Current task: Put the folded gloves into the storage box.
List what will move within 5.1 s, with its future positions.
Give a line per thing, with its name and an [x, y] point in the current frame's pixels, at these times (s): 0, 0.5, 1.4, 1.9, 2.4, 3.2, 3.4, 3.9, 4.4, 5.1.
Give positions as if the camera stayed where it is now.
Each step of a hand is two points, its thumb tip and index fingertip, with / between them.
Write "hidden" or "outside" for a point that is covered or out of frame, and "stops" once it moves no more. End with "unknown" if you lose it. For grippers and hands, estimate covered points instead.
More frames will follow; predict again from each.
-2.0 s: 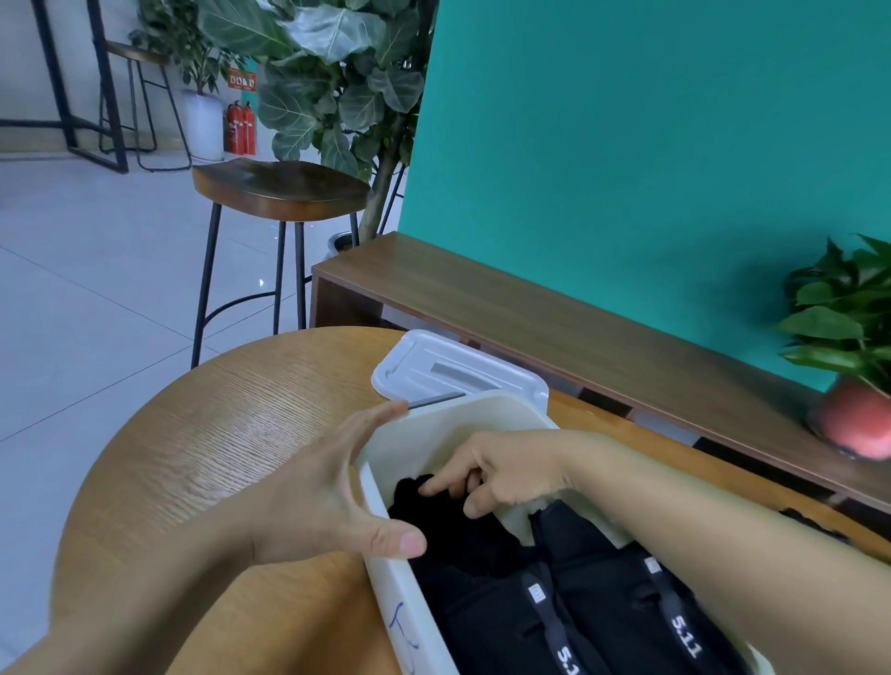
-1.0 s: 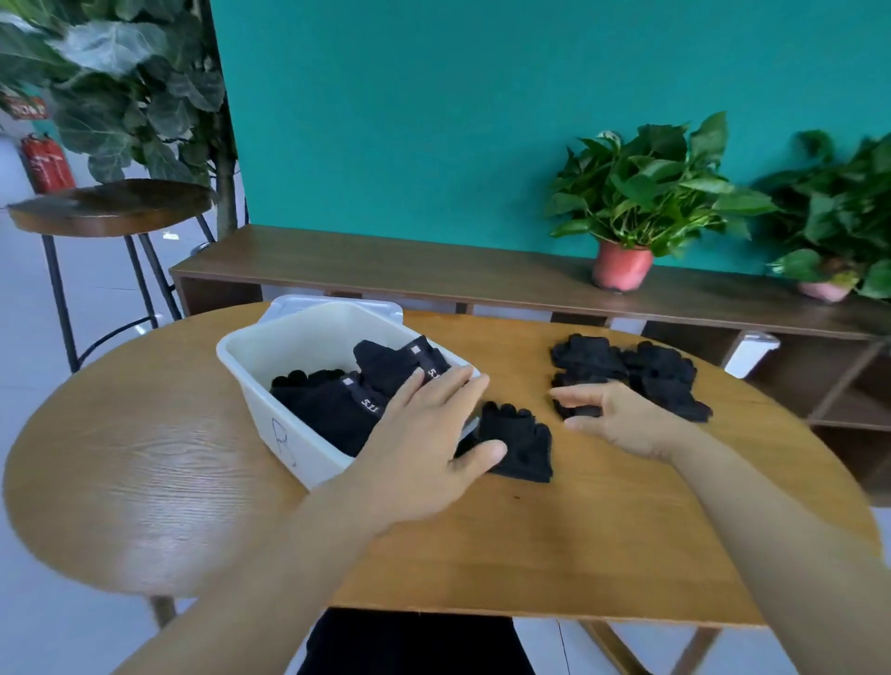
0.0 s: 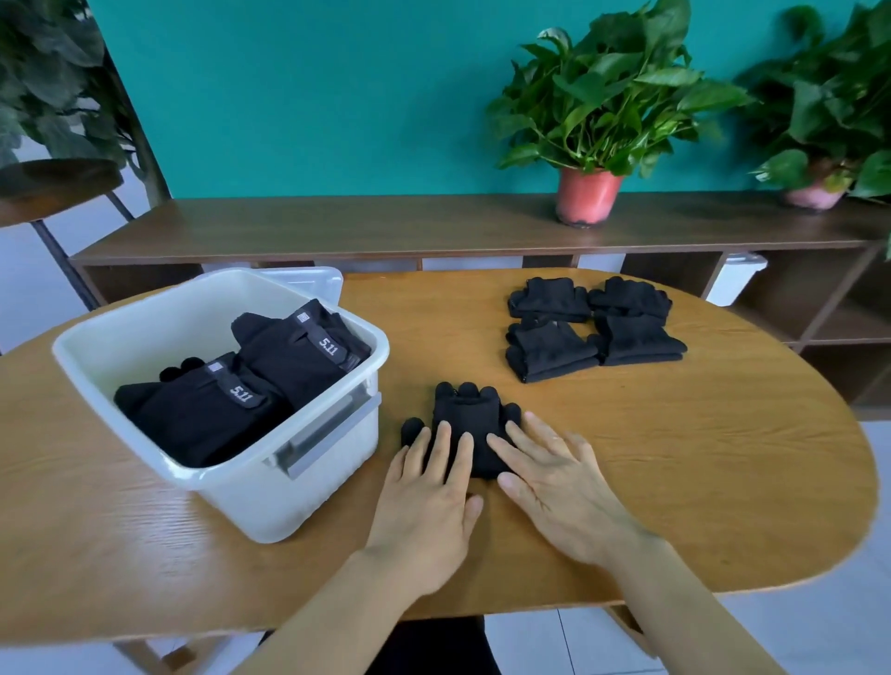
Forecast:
white plastic storage box marked B: [234, 397] [234, 397] [234, 397] [234, 397] [234, 397] [234, 397] [234, 397] [234, 397] [229, 350] [232, 363]
folded pair of black gloves: [468, 429] [494, 485] [510, 499] [514, 498] [520, 497] [570, 343] [520, 257] [329, 211] [234, 305] [251, 380]
left hand: [476, 483]/[466, 424] [486, 534]/[488, 481] [470, 513]/[455, 478] [476, 534]/[457, 489] [480, 551]/[455, 487] [321, 341]/[266, 238] [209, 322]/[127, 236] [92, 364]/[26, 286] [103, 382]/[37, 287] [125, 392]/[41, 292]
right hand: [504, 470]/[489, 426] [541, 533]/[516, 474] [470, 496]/[450, 449] [470, 491]/[450, 458] [475, 494]/[455, 469] [530, 326]/[517, 301] [480, 238]/[469, 220] [266, 187]/[255, 173] [177, 290]/[145, 277] [186, 371]/[150, 375]

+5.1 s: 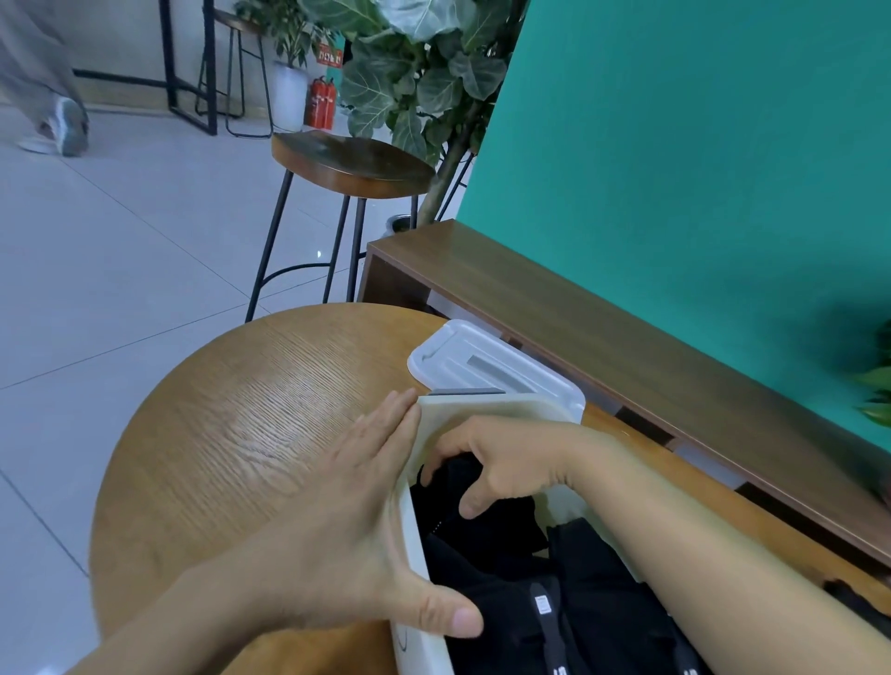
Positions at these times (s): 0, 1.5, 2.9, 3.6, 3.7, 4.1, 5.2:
white plastic storage box marked B: [529, 564] [546, 595] [536, 595] [571, 558] [570, 547] [574, 535] [574, 535]
folded pair of black gloves: [480, 512] [475, 517] [548, 536] stops
left hand: [473, 630]/[419, 381] [472, 631]/[424, 388] outside/[444, 435] outside/[516, 502] outside/[529, 500] outside/[604, 538] outside
right hand: [459, 506]/[420, 477] [460, 518]/[422, 480] outside/[823, 662] [750, 640]/[835, 589] [750, 629]/[826, 577] outside/[879, 648] outside

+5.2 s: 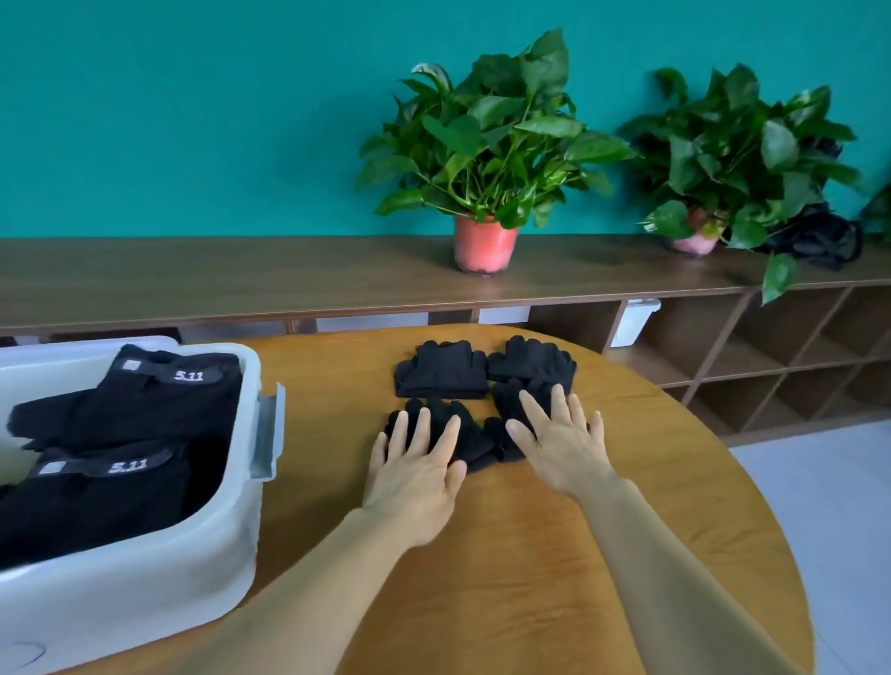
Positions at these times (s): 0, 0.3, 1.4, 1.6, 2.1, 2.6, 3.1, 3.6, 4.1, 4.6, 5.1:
folded pair of black gloves: [443, 434] [444, 436] outside outside outside outside outside outside outside outside outside
folded pair of black gloves: [526, 415] [529, 418] [542, 546] [535, 560] [512, 591] [533, 574] stops
left hand: [459, 453]/[455, 409] [456, 462]/[459, 420] outside outside outside outside outside outside outside outside outside
right hand: [514, 419]/[524, 389] [516, 428]/[522, 398] [512, 612]/[529, 545] [502, 641]/[518, 568] outside/[444, 591] outside/[243, 639] outside outside outside outside outside

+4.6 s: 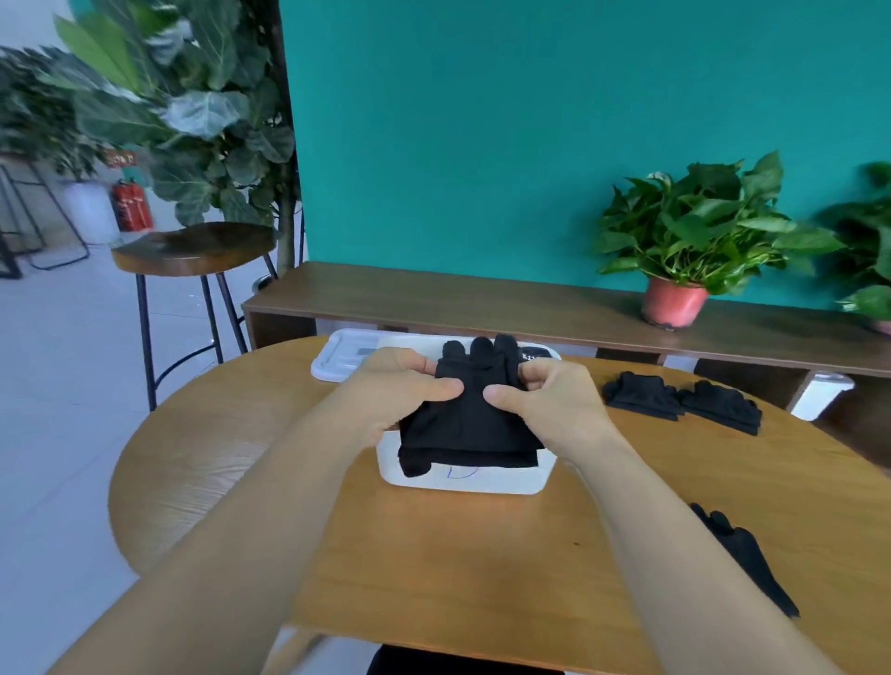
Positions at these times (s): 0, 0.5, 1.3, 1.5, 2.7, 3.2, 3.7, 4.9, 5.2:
folded pair of black gloves: [471, 409] [425, 349] [420, 381] [418, 391] [416, 403] stops
folded pair of black gloves: [741, 560] [741, 560] [741, 560] [741, 560] [741, 560] [741, 560] [741, 560] [565, 566] [537, 564]
left hand: [461, 386]/[455, 379] [415, 330]/[415, 324] [419, 359]/[408, 359] [406, 368]/[392, 373] [390, 416]/[412, 386] [415, 379]/[430, 359] [625, 465]/[647, 454] [558, 561]/[557, 514] [526, 560]/[530, 513]
right hand: [483, 393]/[490, 387] [433, 336]/[440, 330] [430, 377]/[438, 379] [430, 396]/[445, 395] [430, 423]/[417, 393] [456, 393]/[443, 376] [706, 486]/[685, 467] [593, 563]/[604, 517] [561, 561]/[573, 515]

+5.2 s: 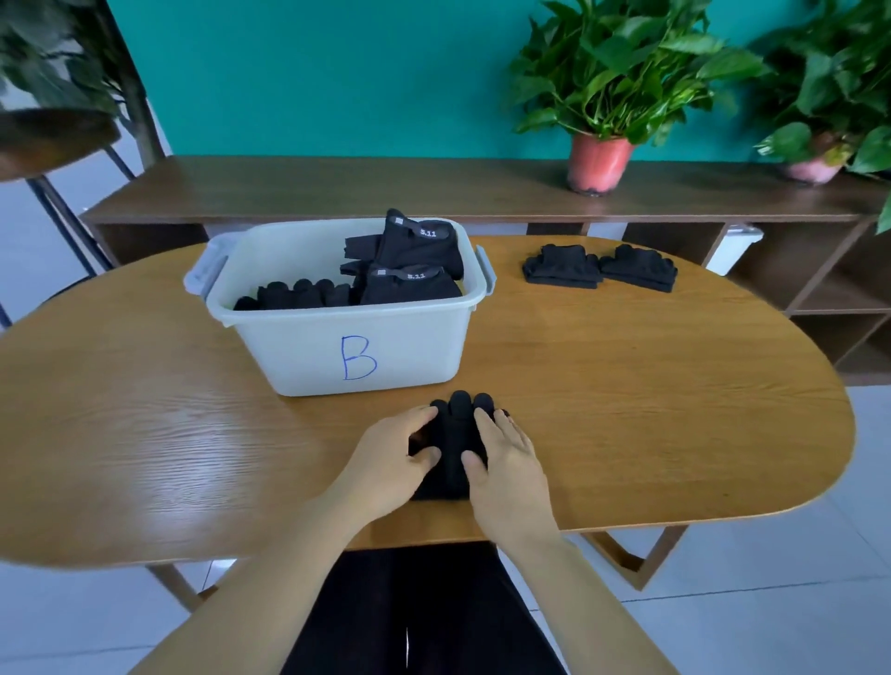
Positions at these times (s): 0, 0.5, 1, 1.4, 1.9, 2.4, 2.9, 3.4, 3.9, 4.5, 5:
folded pair of black gloves: [457, 447] [464, 454] [465, 455] [473, 444] [449, 340] [312, 189] [306, 245] [307, 259] [306, 256] [309, 273] [297, 266]
left hand: [435, 447]/[439, 401] [445, 437]/[440, 427] [451, 438]/[436, 410] [462, 426]/[460, 410] [427, 315]/[431, 300] [290, 168]/[291, 158] [288, 229]/[286, 222] [281, 232]/[279, 216] [278, 274]/[291, 244] [274, 284]/[293, 253] [268, 265]/[294, 251]
right hand: [469, 442]/[481, 396] [468, 438]/[477, 393] [468, 443]/[472, 405] [478, 432]/[475, 412] [455, 319]/[450, 305] [313, 174]/[318, 166] [310, 235]/[314, 224] [311, 253]/[318, 236] [318, 255]/[314, 217] [323, 278]/[313, 249] [310, 278]/[296, 256]

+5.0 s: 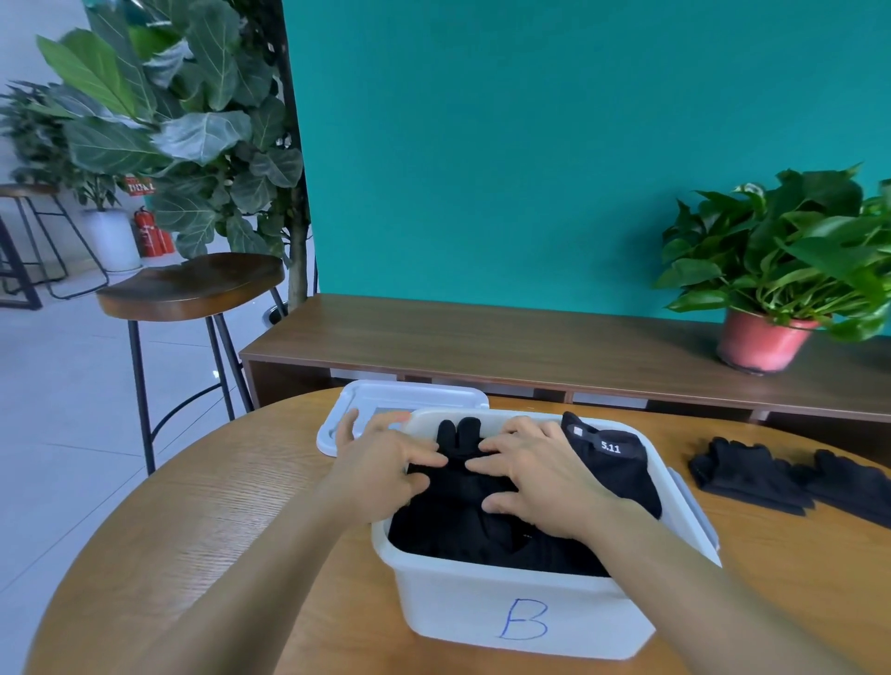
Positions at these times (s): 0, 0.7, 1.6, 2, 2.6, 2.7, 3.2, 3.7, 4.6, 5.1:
folded pair of black gloves: [750, 475] [750, 475] [750, 475] [754, 471] [744, 486] [749, 500] [760, 596] outside outside outside
folded pair of black gloves: [849, 486] [849, 486] [849, 486] [858, 486] [859, 501] [868, 516] outside outside outside outside
left hand: [426, 466]/[456, 452] [470, 463]/[479, 438] [890, 553]/[879, 503] [821, 513]/[790, 466] [807, 528]/[772, 481] [815, 545]/[778, 495] outside/[796, 596] outside outside outside
right hand: [473, 491]/[456, 455] [559, 458]/[541, 430] outside [841, 507]/[851, 473] [833, 521]/[836, 489] [844, 537]/[845, 502] outside outside outside outside

